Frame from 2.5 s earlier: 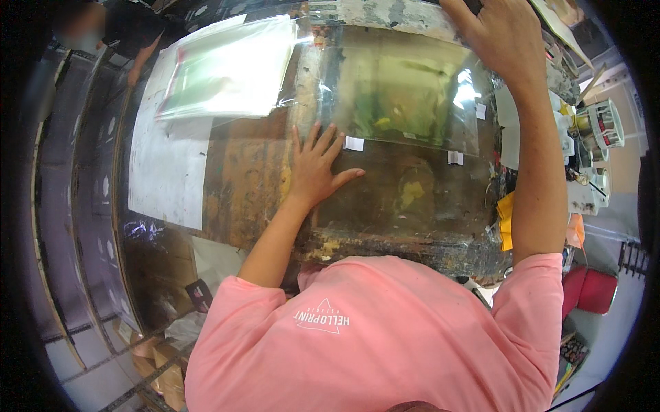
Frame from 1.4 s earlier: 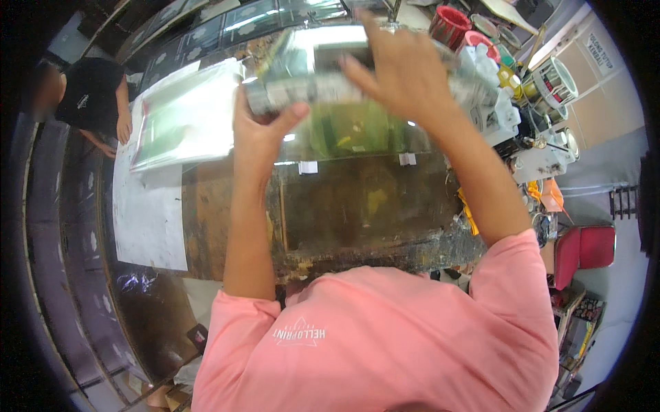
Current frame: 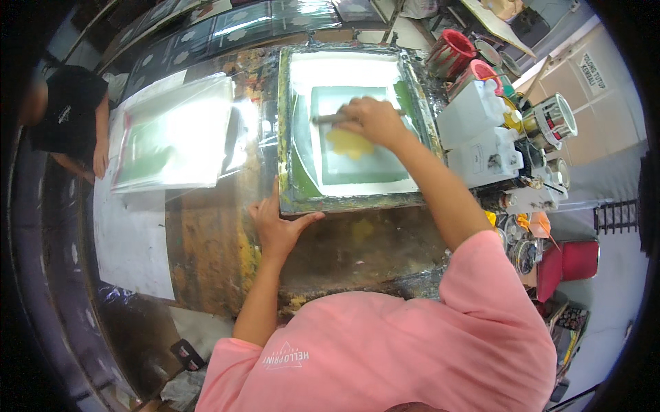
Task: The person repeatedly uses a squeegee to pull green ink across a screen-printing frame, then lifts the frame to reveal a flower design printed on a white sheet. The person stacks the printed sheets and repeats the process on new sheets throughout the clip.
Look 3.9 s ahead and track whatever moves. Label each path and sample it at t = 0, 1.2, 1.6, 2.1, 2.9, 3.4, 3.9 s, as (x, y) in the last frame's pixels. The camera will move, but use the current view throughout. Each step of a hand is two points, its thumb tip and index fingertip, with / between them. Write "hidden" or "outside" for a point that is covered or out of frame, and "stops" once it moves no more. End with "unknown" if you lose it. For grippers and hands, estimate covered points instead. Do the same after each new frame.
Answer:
screen-printing frame: (356, 129) (345, 56) (335, 59) (326, 59) (330, 55) (351, 56) (337, 60)
squeegee: (340, 119) (347, 18) (366, 12) (357, 17) (351, 26) hidden hidden
clear plastic sheet: hidden (365, 147) (316, 147) (158, 157) (81, 243) (81, 243) hidden
clear plastic sheet: hidden hidden hidden hidden (322, 130) (346, 140) (345, 138)
left hand: (319, 218)/(278, 179) (322, 172)/(294, 151) (241, 153)/(223, 130) (119, 192)/(94, 191) (385, 191)/(368, 152) (412, 219)/(393, 166) (411, 217)/(397, 167)
right hand: (336, 127)/(343, 118) (359, 24)/(389, 31) (359, 31)/(378, 11) (364, 31)/(380, 9) (358, 26)/(390, 28) (359, 12)/(387, 20) (358, 23)/(394, 29)

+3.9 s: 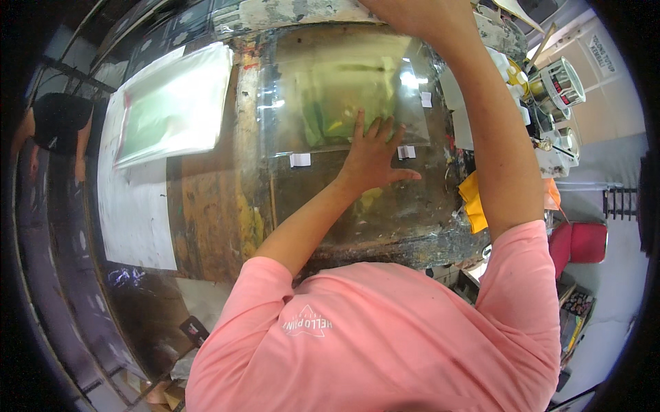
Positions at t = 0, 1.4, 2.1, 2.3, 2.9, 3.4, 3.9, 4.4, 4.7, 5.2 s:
screen-printing frame: (325, 10) (352, 90) (355, 85) (357, 80) (328, 7) (332, 13) (320, 15) (321, 12) (319, 16) (324, 8)
squeegee: hidden (337, 45) (351, 138) (349, 127) outside outside outside outside outside outside
clear plastic sheet: (345, 98) hidden hidden hidden (356, 92) (354, 79) (162, 124) (80, 176) stops
clear plastic sheet: hidden hidden hidden hidden hidden hidden hidden (167, 109) (170, 106) (191, 102)
left hand: (416, 178)/(400, 127) (323, 181)/(279, 139) (321, 168)/(276, 135) (312, 147)/(273, 121) (288, 148)/(273, 140) (249, 85)/(251, 89) (116, 177)/(117, 178) (205, 124)/(185, 112) (198, 122)/(189, 119) (254, 94)/(247, 103)
right hand: outside (335, 49)/(346, 46) (354, 145)/(369, 129) (356, 131)/(371, 113) outside outside outside outside outside outside

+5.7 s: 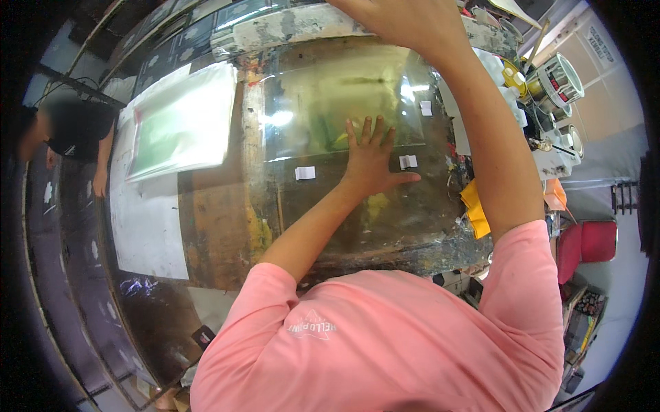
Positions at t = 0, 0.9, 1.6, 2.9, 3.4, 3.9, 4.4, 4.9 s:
screen-printing frame: (320, 23) (316, 26) (354, 101) (353, 101) (325, 47) (318, 35) (313, 29) (308, 36)
squeegee: hidden hidden (353, 162) (352, 145) (328, 15) (327, 4) outside (335, 2)
clear plastic sheet: (343, 108) (346, 110) hidden hidden (348, 111) (349, 113) (232, 117) (137, 175)
left hand: (416, 180)/(390, 125) (415, 177)/(392, 134) (328, 189)/(284, 154) (326, 183)/(280, 152) (325, 162)/(277, 135) (330, 125)/(300, 105) (174, 157)/(159, 152) (162, 164)/(142, 156)
right hand: outside outside (358, 172)/(363, 156) (358, 150)/(369, 135) (342, 19)/(367, 11) (340, 1)/(371, 5) outside outside

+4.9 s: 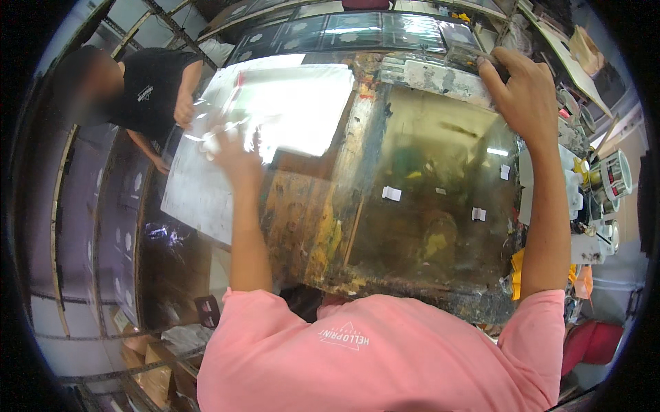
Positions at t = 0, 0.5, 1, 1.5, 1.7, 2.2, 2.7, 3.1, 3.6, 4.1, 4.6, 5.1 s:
screen-printing frame: (443, 78) (445, 74) (456, 74) (461, 74) (459, 76) (455, 76) (451, 143) (447, 145) (450, 143) (449, 141) (460, 126) (458, 77)
squeegee: (472, 59) (472, 54) (471, 51) hidden hidden hidden (446, 172) (433, 182) (443, 95) (439, 182) (460, 122) (468, 54)
clear plastic sheet: hidden (284, 105) (365, 125) (439, 147) (441, 149) (441, 153) hidden hidden hidden hidden (449, 175) (454, 151)
left hand: (256, 132)/(239, 117) (314, 125)/(306, 117) (420, 155)/(407, 150) (481, 236)/(472, 178) (483, 240)/(478, 182) (482, 235)/(479, 184) (410, 199)/(378, 154) (401, 217)/(376, 173) (404, 216)/(377, 167) (403, 212)/(376, 167) (412, 172)/(374, 126) (418, 194)/(390, 159)
right hand: (484, 60)/(497, 56) (483, 61)/(497, 55) (482, 55)/(500, 66) (481, 46)/(498, 60) (481, 44)/(498, 55) (483, 49)/(499, 59) (449, 181)/(456, 173) (438, 195)/(446, 181) (444, 102)/(452, 97) (441, 187)/(455, 178) (468, 127)/(481, 118) (481, 59)/(497, 69)

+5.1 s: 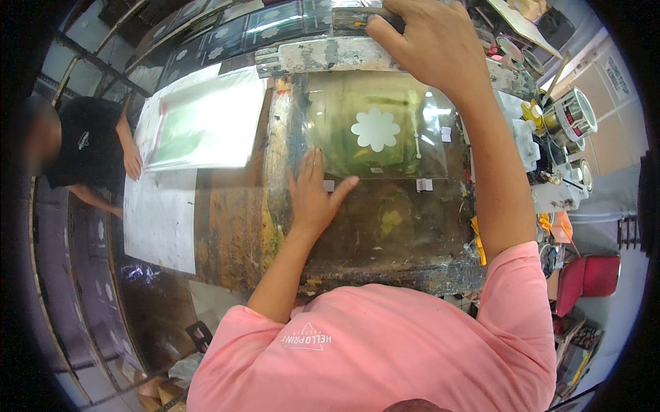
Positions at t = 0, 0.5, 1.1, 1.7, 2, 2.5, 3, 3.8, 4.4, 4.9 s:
screen-printing frame: (356, 49) (353, 49) (345, 52) (348, 51) (350, 49) (364, 43) (367, 45) (377, 117) stops
squeegee: (363, 21) (364, 17) (370, 18) (370, 21) (365, 17) hidden hidden (374, 150) (366, 104) (371, 88)
clear plastic sheet: (374, 129) (318, 118) (104, 249) (104, 249) (104, 249) (104, 249) hidden hidden hidden hidden
clear plastic sheet: hidden hidden hidden (202, 123) (253, 125) (368, 126) (370, 131) hidden hidden hidden
left hand: (353, 179)/(317, 150) (249, 143)/(232, 123) (197, 156)/(176, 142) (221, 131)/(218, 129) (322, 136)/(310, 133) (430, 202)/(412, 145) (432, 211)/(416, 156) (346, 183)/(308, 147) (345, 207)/(307, 163) (346, 204)/(305, 161)
right hand: (377, 22)/(404, 28) (378, 16)/(405, 23) (382, 22)/(399, 8) (380, 24)/(398, 11) (378, 20)/(406, 26) (373, 4)/(402, 13) (373, 2)/(400, 9) (379, 156)/(390, 145) (368, 113)/(377, 103) (370, 97)/(379, 89)

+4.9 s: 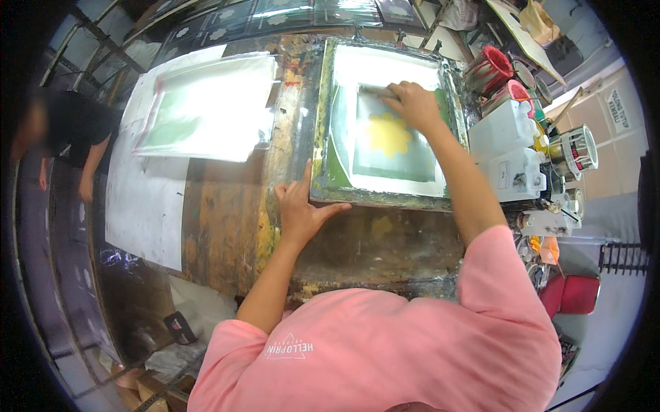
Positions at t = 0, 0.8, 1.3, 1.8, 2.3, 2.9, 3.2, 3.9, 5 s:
screen-printing frame: (390, 124) (404, 111) (394, 57) (387, 59) (382, 55) (385, 66) (394, 43) (407, 44) (397, 119)
squeegee: (384, 93) (406, 106) (418, 25) (419, 34) (418, 27) (418, 42) (419, 15) hidden (395, 131)
clear plastic sheet: hidden (393, 170) (388, 138) (334, 119) (190, 141) (149, 174) (149, 174) (149, 174) hidden
clear plastic sheet: hidden hidden hidden hidden hidden (200, 108) (252, 110) (383, 132) (385, 186)
left hand: (348, 210)/(309, 161) (351, 161)/(302, 117) (354, 180)/(326, 151) (261, 137)/(244, 110) (130, 149)/(113, 143) (252, 126)/(251, 120) (320, 137)/(322, 130) (423, 215)/(408, 158) (352, 171)/(316, 130)
right hand: (382, 101)/(392, 94) (411, 111)/(429, 100) (425, 35)/(441, 20) (429, 40)/(447, 32) (431, 36)/(449, 28) (427, 45)/(442, 34) (429, 23)/(447, 13) (431, 7)/(451, 22) (396, 145)/(418, 111)

